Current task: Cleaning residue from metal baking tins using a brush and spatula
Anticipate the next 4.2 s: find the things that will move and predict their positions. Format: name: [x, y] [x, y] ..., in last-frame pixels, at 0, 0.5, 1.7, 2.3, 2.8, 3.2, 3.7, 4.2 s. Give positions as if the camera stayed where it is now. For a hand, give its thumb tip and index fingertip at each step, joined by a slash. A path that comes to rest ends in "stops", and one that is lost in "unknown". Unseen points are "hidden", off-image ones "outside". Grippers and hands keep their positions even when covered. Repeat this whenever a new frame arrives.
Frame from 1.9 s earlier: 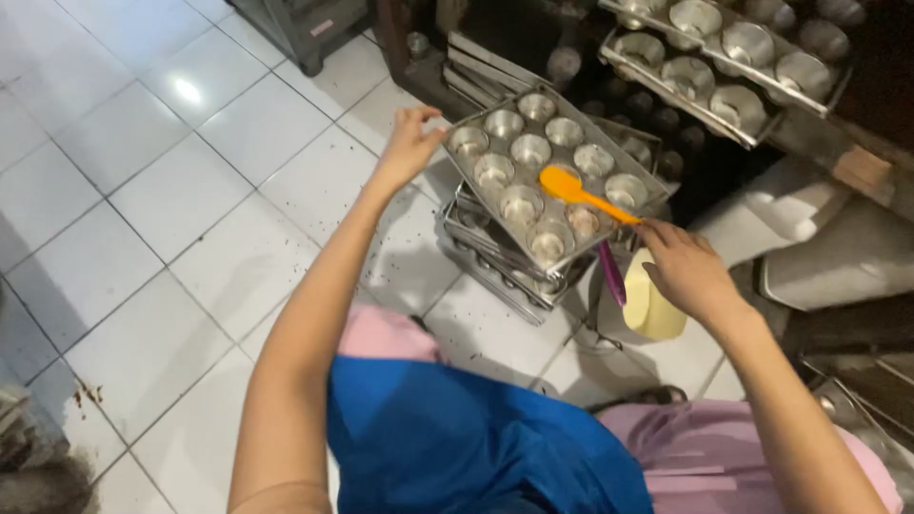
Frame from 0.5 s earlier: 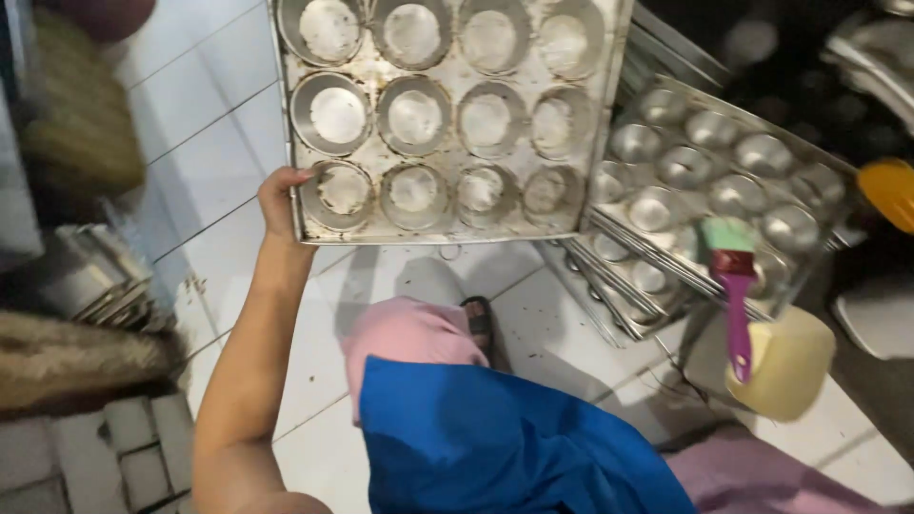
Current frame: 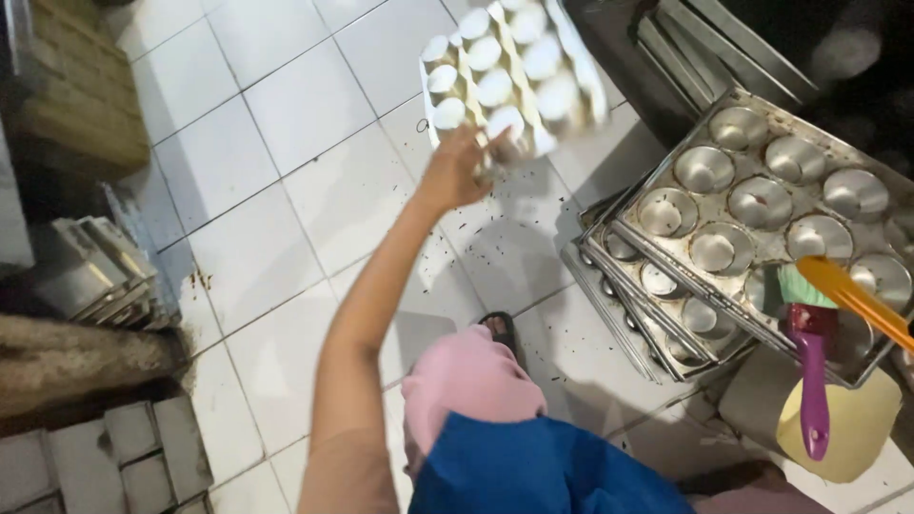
orange spatula: hidden [860, 314] [862, 285] [880, 280] [879, 301] [750, 393] outside outside
metal twelve-cup muffin tin: [507, 74] [500, 138] [764, 174] [755, 180] [733, 167] [685, 134] [816, 249] [825, 303]
left hand: [486, 181]/[507, 126] [499, 207]/[526, 162] [546, 280]/[562, 206] [551, 292]/[555, 215] [538, 280]/[539, 197] [473, 212]/[509, 176] [573, 285]/[596, 187] [612, 305]/[644, 228]

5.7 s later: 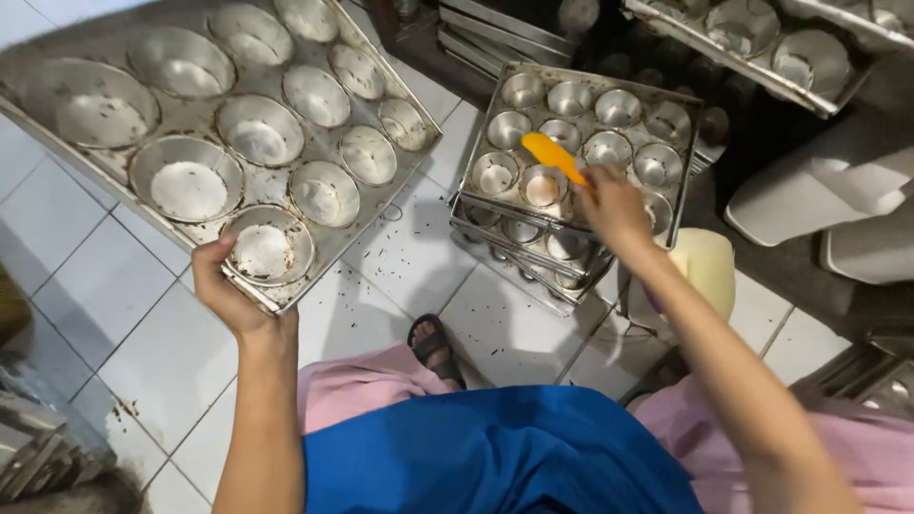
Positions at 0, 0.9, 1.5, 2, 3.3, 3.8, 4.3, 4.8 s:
orange spatula: [568, 167] outside hidden hidden hidden hidden hidden hidden
purple brush with green bristles: [622, 207] [622, 207] [628, 255] [409, 414] [568, 316] [513, 282] [554, 300] [676, 148]
metal twelve-cup muffin tin: [264, 143] [343, 95] [464, 97] [510, 102] [542, 129] [565, 170] [572, 172] [563, 203]
left hand: [219, 246]/[220, 230] [280, 206]/[291, 184] [338, 188]/[369, 172] [392, 179]/[421, 169] [428, 222]/[414, 135] [454, 243]/[445, 160] [447, 251]/[444, 162] [454, 266]/[458, 179]
right hand: [576, 190]/[581, 178] outside [630, 260]/[624, 233] [514, 346]/[499, 338] [580, 242]/[585, 224] [520, 225]/[507, 215] [535, 249]/[524, 232] [588, 149]/[586, 138]

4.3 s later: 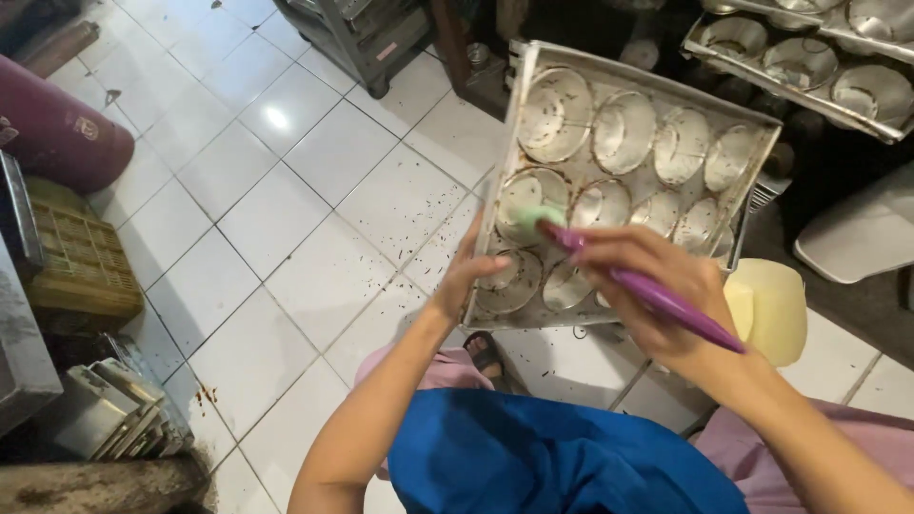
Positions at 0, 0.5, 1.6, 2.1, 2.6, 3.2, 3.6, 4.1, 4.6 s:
purple brush with green bristles: [628, 278] [713, 160] [825, 140] [674, 183] [766, 199] [665, 228] [717, 324] outside outside
metal twelve-cup muffin tin: [628, 197] [623, 228] [598, 208] [591, 221] [588, 223] [573, 230] [570, 211] [521, 151] outside
left hand: [507, 272]/[503, 191] [513, 287]/[516, 207] [472, 271]/[477, 190] [466, 282]/[481, 199] [458, 253]/[478, 236] [458, 300]/[471, 253] [456, 299]/[481, 265] [408, 262]/[423, 234] [759, 2]/[731, 22]
right hand: [595, 267]/[584, 251] [645, 174]/[643, 164] [825, 141]/[826, 129] [657, 185]/[642, 174] [725, 212]/[729, 188] [611, 244]/[610, 230] [664, 321]/[669, 305] [886, 323]/[905, 304] outside

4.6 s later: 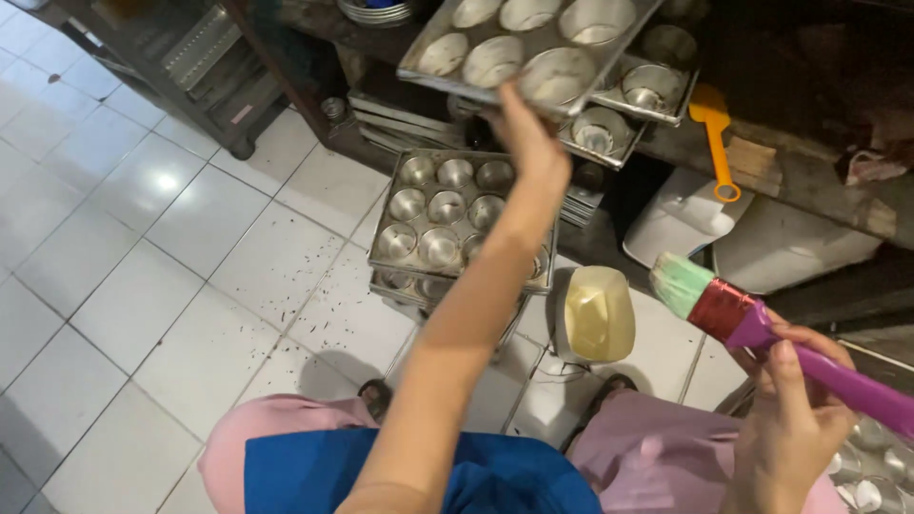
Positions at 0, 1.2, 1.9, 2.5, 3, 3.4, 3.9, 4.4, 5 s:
orange spatula: [717, 140] hidden [764, 134] [651, 255] [576, 336] [492, 359] [468, 326] [487, 318] [479, 303]
purple brush with green bristles: [785, 343] [654, 78] [644, 79] hidden hidden hidden hidden hidden hidden
metal twelve-cup muffin tin: [528, 29] [570, 77] [570, 77] [570, 77] hidden hidden hidden hidden hidden
metal twelve-cup muffin tin with deep cups: [460, 214] [492, 221] [485, 214] [440, 219] [181, 276] [273, 282] [187, 249] [370, 239] [420, 248]
left hand: [512, 82]/[507, 93] [405, 245]/[395, 231] [394, 220]/[388, 195] [389, 199]/[414, 210] [184, 307]/[153, 285] [317, 324]/[303, 288] [204, 280]/[175, 271] [295, 285]/[337, 257] [343, 308]/[377, 272]
right hand: [783, 352]/[796, 336] [685, 70]/[676, 61] [764, 160]/[765, 167] unknown

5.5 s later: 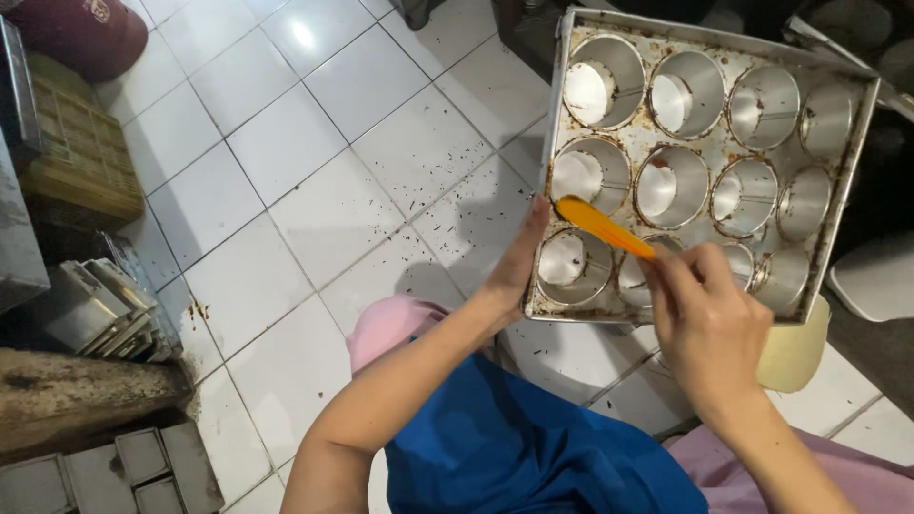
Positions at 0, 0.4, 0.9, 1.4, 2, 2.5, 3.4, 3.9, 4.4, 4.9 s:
orange spatula: [631, 243] [681, 204] [616, 239] [658, 163] [673, 166] [653, 191] [731, 162] [665, 6] [603, 212] [589, 274]
metal twelve-cup muffin tin with deep cups: [700, 178] [727, 193] [737, 168] [708, 187] [705, 192] [737, 211] [689, 190] [721, 143] [729, 129] [699, 121]
left hand: [541, 206]/[574, 187] [560, 221]/[594, 195] [539, 203]/[571, 187] [589, 256]/[582, 187] [600, 256]/[601, 205] [594, 252]/[610, 213] [575, 199]/[608, 177] [546, 189]/[583, 175] [528, 175]/[564, 156] [518, 175]/[554, 141]
right hand: [654, 265]/[659, 253] [689, 232]/[700, 223] [639, 271]/[647, 246] [675, 186]/[682, 180] [691, 193]/[699, 185] [667, 210]/[663, 203] [739, 189]/[739, 183] [677, 34]/[702, 32] [629, 229]/[645, 212] [616, 297]/[623, 264]

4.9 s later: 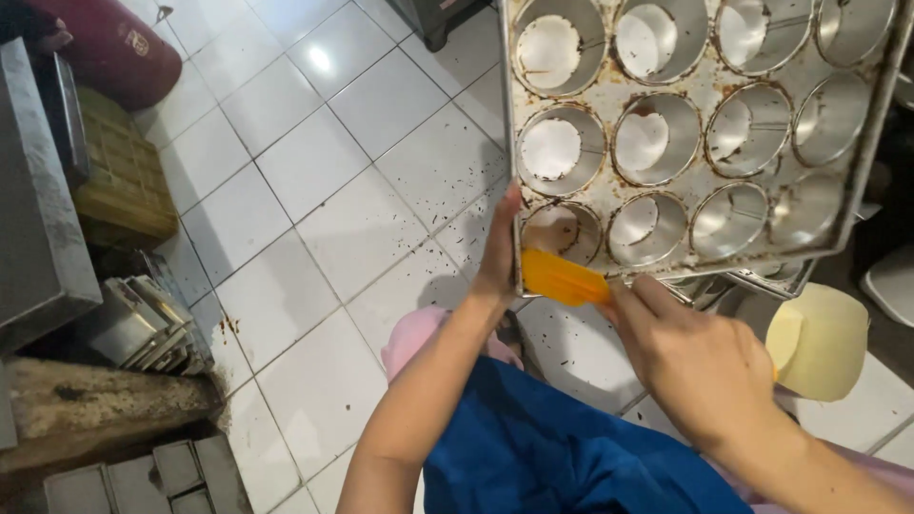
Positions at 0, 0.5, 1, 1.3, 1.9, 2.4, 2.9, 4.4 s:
orange spatula: [593, 290] [611, 270] [726, 261] [657, 291] [611, 303] [655, 305] [613, 309] [681, 286]
metal twelve-cup muffin tin with deep cups: [693, 136] [676, 146] [672, 146] [676, 156] [720, 187] [685, 178] [686, 188] [668, 168]
left hand: [518, 196]/[553, 160] [551, 197]/[573, 167] [534, 175]/[568, 165] [538, 179]/[563, 152] [558, 221]/[577, 196] [523, 217]/[535, 178] [522, 218]/[518, 187] [502, 205]/[521, 185]
right hand: [621, 312]/[626, 278] [635, 290]/[648, 269] [737, 294]/[743, 286] [684, 307]/[686, 296] [632, 324]/[638, 319] [685, 322]/[689, 307] [638, 322]/[640, 303] [710, 303]/[710, 283]

